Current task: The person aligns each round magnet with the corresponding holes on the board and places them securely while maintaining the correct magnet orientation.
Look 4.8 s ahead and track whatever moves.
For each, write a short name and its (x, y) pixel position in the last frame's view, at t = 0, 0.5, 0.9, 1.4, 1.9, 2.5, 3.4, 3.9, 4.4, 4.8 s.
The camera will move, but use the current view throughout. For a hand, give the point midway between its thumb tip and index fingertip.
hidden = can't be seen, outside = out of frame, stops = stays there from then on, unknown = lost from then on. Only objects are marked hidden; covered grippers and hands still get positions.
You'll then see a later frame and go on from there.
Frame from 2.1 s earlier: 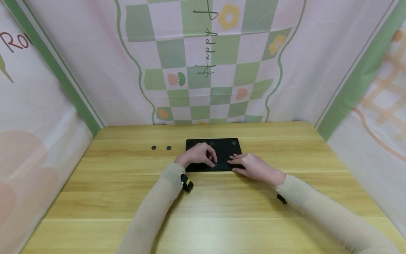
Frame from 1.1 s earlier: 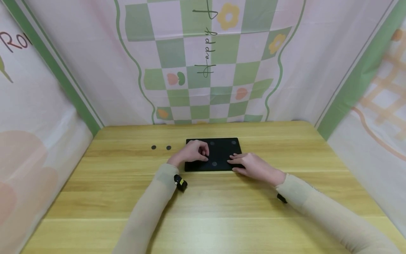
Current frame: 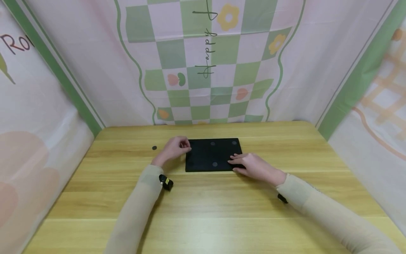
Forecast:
left hand: (199, 149) (190, 145) (185, 144) (180, 145) (180, 147) (179, 148) (179, 149) (180, 148) (183, 148) (184, 149)

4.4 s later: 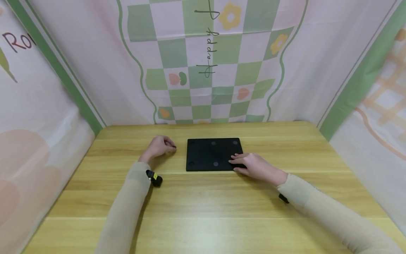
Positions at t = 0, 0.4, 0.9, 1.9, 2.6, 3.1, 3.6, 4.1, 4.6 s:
small round dark magnet: (174, 147) (176, 147) (181, 148) (186, 153) (189, 157) (191, 160) stops
left hand: (184, 148) (185, 148) (190, 149) (196, 154) (199, 158) (200, 160) stops

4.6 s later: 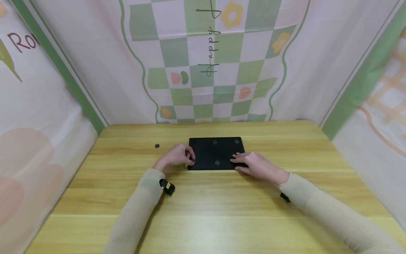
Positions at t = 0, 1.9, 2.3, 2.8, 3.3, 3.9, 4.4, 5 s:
left hand: (202, 162) (202, 163) (202, 163) (202, 163) (202, 162) (200, 158) (194, 148) (185, 144)

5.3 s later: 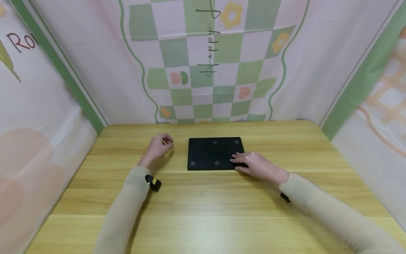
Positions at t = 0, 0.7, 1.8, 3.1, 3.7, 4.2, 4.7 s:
left hand: (181, 144) (171, 141) (165, 145) (167, 147) (167, 147) (168, 146) (172, 144)

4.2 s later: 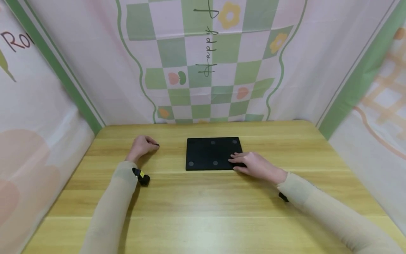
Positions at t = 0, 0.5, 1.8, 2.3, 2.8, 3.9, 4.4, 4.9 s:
small round dark magnet: (157, 145) (162, 143) (172, 140) (174, 139) (178, 139) (186, 140) (189, 140) (191, 141)
left hand: (166, 146) (170, 144) (180, 142) (183, 140) (187, 140) (194, 141) (197, 141) (199, 141)

